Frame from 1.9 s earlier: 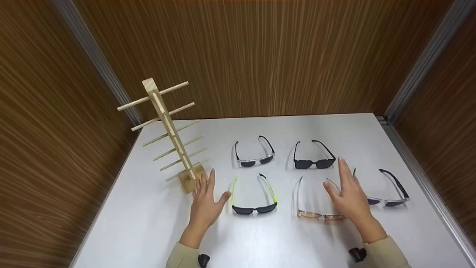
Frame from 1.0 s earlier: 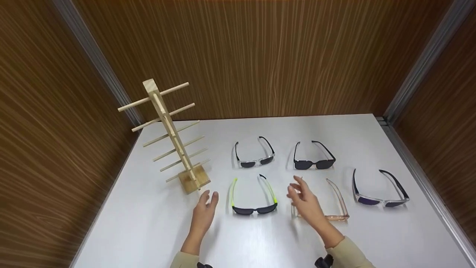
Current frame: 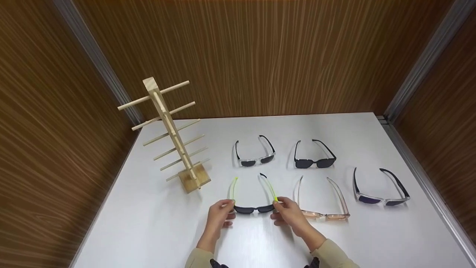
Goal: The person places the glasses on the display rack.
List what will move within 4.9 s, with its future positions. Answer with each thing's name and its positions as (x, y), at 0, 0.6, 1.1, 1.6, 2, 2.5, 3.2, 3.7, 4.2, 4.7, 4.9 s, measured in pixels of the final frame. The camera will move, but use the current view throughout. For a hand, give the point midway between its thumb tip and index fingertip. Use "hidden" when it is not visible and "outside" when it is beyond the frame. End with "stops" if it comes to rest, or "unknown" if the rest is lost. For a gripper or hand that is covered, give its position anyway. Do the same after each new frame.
black sunglasses with neon green arms: (254, 209) (253, 209) (247, 209) (241, 207) (233, 206) (220, 205) (207, 197) (203, 192) (199, 186) stops
left hand: (238, 199) (239, 202) (231, 203) (222, 204) (214, 206) (201, 206) (189, 198) (185, 193) (182, 188) stops
right hand: (278, 199) (276, 198) (270, 194) (262, 191) (254, 189) (241, 186) (227, 178) (223, 173) (219, 168) stops

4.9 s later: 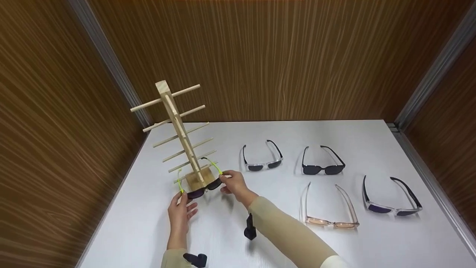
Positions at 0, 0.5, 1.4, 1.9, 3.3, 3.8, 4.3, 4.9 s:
left hand: (188, 190) (186, 191) (190, 200) (203, 203) (243, 202) (253, 200) (263, 199) (277, 197)
right hand: (224, 173) (228, 175) (240, 182) (250, 187) (284, 192) (302, 191) (318, 191) (344, 194)

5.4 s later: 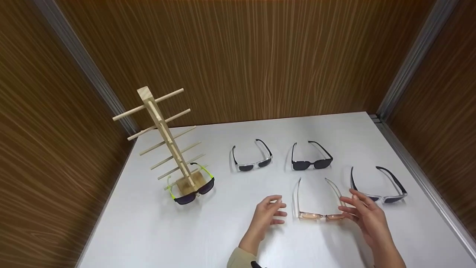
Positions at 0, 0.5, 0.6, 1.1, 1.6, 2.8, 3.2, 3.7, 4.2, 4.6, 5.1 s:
translucent peach glasses: (324, 217) (324, 217) (324, 217) (323, 217) (323, 217) (320, 218) (319, 216) (314, 213) (309, 210) (302, 208) (293, 208)
left hand: (285, 196) (294, 200) (295, 201) (301, 205) (304, 207) (302, 205) (301, 203) (296, 202) (289, 201) (284, 199) (274, 201)
right hand: (354, 191) (370, 197) (367, 199) (358, 209) (352, 212) (345, 215) (344, 209) (340, 205) (334, 202) (328, 199) (317, 198)

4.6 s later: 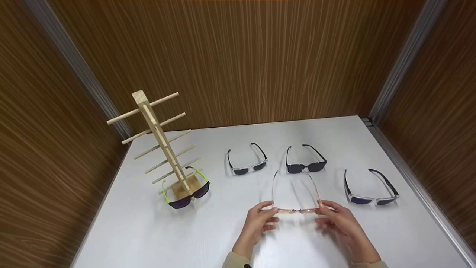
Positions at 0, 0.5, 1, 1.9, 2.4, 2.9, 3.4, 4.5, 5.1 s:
translucent peach glasses: (297, 211) (288, 211) (279, 211) (260, 209) (251, 207) (242, 206) (233, 205) (207, 205) (196, 198)
left hand: (279, 202) (269, 204) (260, 205) (242, 206) (233, 206) (224, 206) (214, 209) (188, 210) (178, 202)
right hand: (322, 202) (312, 200) (302, 199) (283, 194) (274, 191) (264, 188) (254, 186) (227, 184) (218, 177)

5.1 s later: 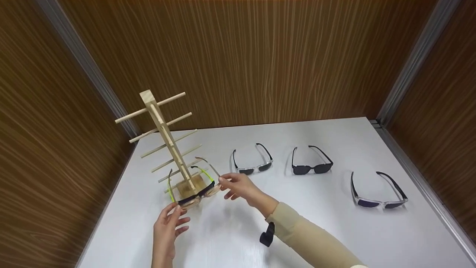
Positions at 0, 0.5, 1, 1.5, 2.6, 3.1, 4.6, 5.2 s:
translucent peach glasses: (201, 198) (195, 193) (192, 187) stops
left hand: (183, 201) (178, 194) (174, 190) (175, 191) (173, 195) (183, 201) (224, 208) (241, 205)
right hand: (223, 177) (218, 171) (214, 168) (214, 169) (219, 174) (226, 178) (259, 194) (273, 190)

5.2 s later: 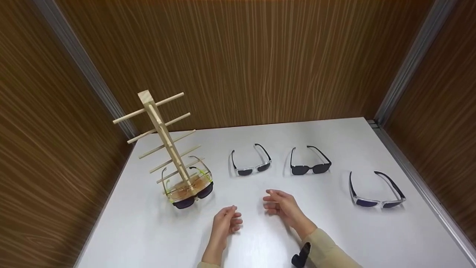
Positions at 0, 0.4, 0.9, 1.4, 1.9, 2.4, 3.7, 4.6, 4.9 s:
left hand: (240, 206) (244, 200) (248, 196) (249, 188) (246, 180) (244, 172) (243, 167) stops
right hand: (272, 190) (277, 187) (280, 182) (280, 175) (276, 168) (277, 165) (273, 160) stops

